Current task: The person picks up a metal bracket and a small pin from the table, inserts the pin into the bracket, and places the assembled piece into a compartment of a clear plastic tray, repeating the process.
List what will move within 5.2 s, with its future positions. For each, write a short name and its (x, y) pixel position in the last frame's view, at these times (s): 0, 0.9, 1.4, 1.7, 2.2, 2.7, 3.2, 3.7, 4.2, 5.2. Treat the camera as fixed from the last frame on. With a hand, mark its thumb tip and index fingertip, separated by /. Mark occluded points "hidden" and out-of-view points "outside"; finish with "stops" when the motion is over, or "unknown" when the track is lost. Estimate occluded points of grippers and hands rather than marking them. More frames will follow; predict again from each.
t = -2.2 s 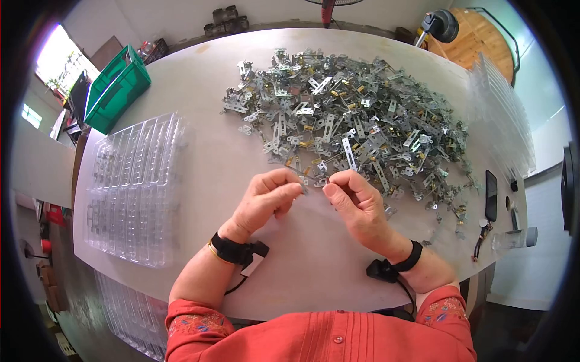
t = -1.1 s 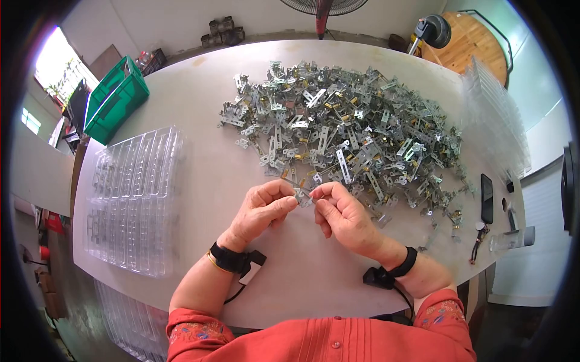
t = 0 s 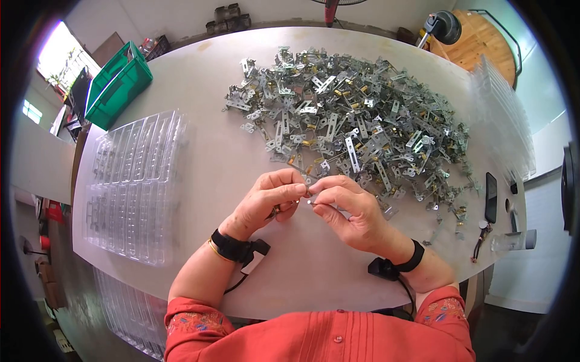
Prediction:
silver metal bracket: (299, 196) (300, 174) (300, 185) (301, 186) (313, 187) (316, 200) (300, 180) (301, 183) (320, 200) (312, 196)
small metal pin: hidden hidden (317, 187) (319, 187) (320, 185) (321, 183) (322, 181) (322, 182) (318, 183) (329, 181)
left hand: (302, 184)/(301, 193) (284, 174)/(299, 161) (298, 177)/(304, 189) (302, 177)/(305, 190) (312, 193)/(306, 200) (319, 205)/(312, 208) (294, 171)/(300, 187) (297, 176)/(301, 190) (315, 201)/(309, 205) (304, 180)/(312, 184)
right hand: (318, 209)/(320, 205) (329, 191)/(325, 190) (327, 196)/(325, 195) (326, 196)/(326, 195) (325, 199)/(323, 189) (328, 197)/(329, 195) (330, 189)/(329, 191) (329, 189)/(329, 190) (332, 188)/(324, 187) (337, 184)/(334, 179)

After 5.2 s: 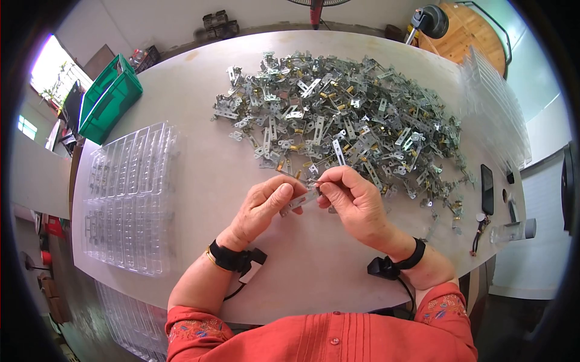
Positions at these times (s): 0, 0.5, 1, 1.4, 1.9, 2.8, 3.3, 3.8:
silver metal bracket: (300, 201) (306, 198) (301, 180) (303, 184) (304, 190) (313, 187) (310, 166) (250, 132)
small metal pin: (316, 185) (321, 176) (311, 188) (309, 192) (315, 194) (323, 174) (307, 211) (293, 241)
left hand: (291, 186)/(301, 189) (298, 199)/(306, 202) (290, 186)/(294, 186) (296, 191)/(298, 191) (293, 190)/(296, 193) (303, 204)/(307, 191) (300, 186)/(298, 178) (249, 157)/(248, 150)
right hand: (325, 187)/(322, 183) (332, 177)/(330, 172) (320, 196)/(319, 194) (317, 197)/(319, 200) (322, 193)/(323, 197) (333, 176)/(328, 177) (341, 170)/(337, 172) (301, 239)/(302, 241)

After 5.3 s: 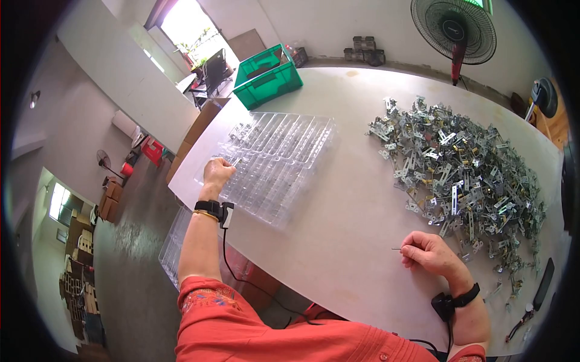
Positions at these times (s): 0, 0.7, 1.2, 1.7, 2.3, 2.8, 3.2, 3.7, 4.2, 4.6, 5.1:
silver metal bracket with brass stud: hidden hidden hidden hidden hidden (382, 125) (379, 123) (376, 128) (373, 132) (369, 126) (378, 124)
left hand: (234, 168)/(230, 169) (217, 172)/(223, 167) (216, 172)/(223, 167) (248, 147)/(254, 145) (419, 150)/(424, 144) (373, 121)/(372, 113) (378, 126)/(370, 116) (381, 133)/(364, 131) (375, 137)/(366, 132) (375, 132)/(368, 120) (380, 134)/(382, 117)

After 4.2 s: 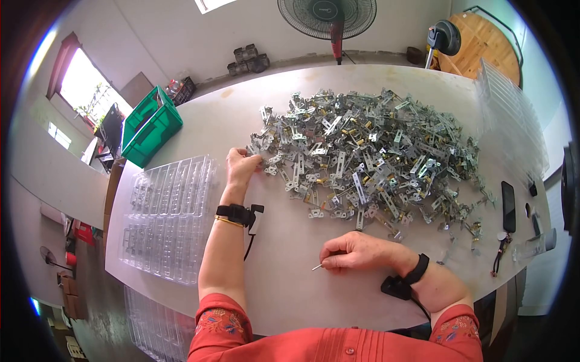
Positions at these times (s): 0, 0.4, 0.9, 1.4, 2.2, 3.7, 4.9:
small metal pin: (317, 267) (317, 268) (318, 268) (315, 271) (313, 311) (344, 196) (345, 195)
silver metal bracket with brass stud: (254, 149) (243, 149) (247, 146) (279, 138) (320, 160) (320, 209) (322, 211)
left hand: (257, 155)/(247, 152) (252, 152)/(241, 143) (253, 154)/(248, 137) (293, 149)/(279, 131) (329, 166)/(317, 144) (331, 197)/(331, 192) (331, 195)/(327, 190)
right hand: (326, 264)/(327, 268) (326, 265)/(326, 268) (327, 266)/(328, 268) (324, 271)/(323, 270) (320, 308)/(319, 312) (351, 201)/(350, 199) (357, 197)/(355, 201)

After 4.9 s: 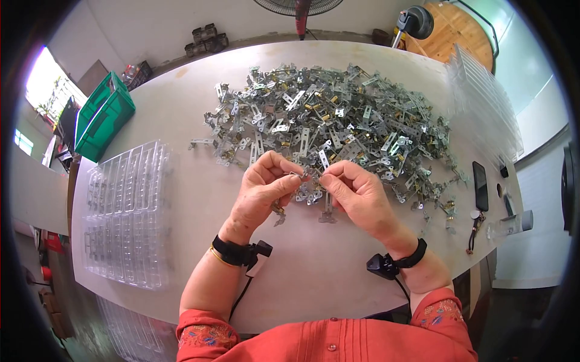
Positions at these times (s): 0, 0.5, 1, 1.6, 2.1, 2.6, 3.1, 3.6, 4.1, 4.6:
small metal pin: (314, 176) (314, 177) (317, 185) (319, 189) hidden hidden hidden (329, 182) (339, 164) (329, 172)
silver metal bracket with brass stud: (288, 195) (290, 194) (295, 201) (306, 209) (306, 209) (312, 217) (300, 217) (301, 200) (306, 175) (298, 164)
left hand: (298, 177)/(293, 171) (299, 178)/(293, 172) (308, 189)/(300, 181) (317, 207)/(311, 194) (319, 214)/(320, 174) (322, 225)/(328, 172) (322, 206)/(317, 161) (289, 159)/(317, 167) (289, 162)/(308, 148) (288, 165)/(297, 141)
right hand: (327, 177)/(325, 182) (325, 182)/(323, 185) (326, 187)/(326, 187) (326, 186)/(323, 191) (324, 193)/(326, 196) (329, 205)/(337, 211) (340, 190)/(343, 187) (335, 191)/(335, 191) (344, 172)/(340, 173) (335, 174)/(333, 178)

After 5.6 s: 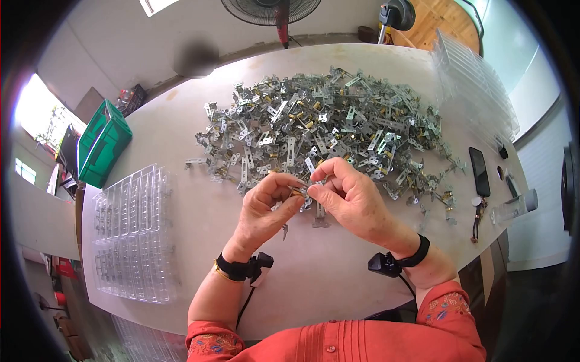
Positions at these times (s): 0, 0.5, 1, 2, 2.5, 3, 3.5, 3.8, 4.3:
small metal pin: (308, 186) (306, 187) (317, 170) (309, 183) (310, 184) (306, 182) (304, 185) (314, 171) (318, 164)
silver metal bracket with brass stud: (294, 199) (297, 205) (294, 202) (292, 195) (304, 198) (309, 196) (298, 201) (308, 188) (304, 175)
left hand: (301, 199)/(299, 184) (308, 209)/(302, 192) (301, 200)/(295, 186) (296, 197)/(289, 182) (305, 209)/(293, 182) (316, 212)/(303, 164) (302, 200)/(294, 162) (305, 194)/(299, 175) (300, 189)/(304, 181)
right hand: (314, 190)/(317, 185) (315, 193)/(315, 190) (322, 180)/(322, 179) (319, 187)/(323, 188) (319, 186)/(311, 188) (315, 186)/(311, 184) (313, 188)/(309, 190) (321, 175)/(317, 179) (328, 170)/(326, 170)

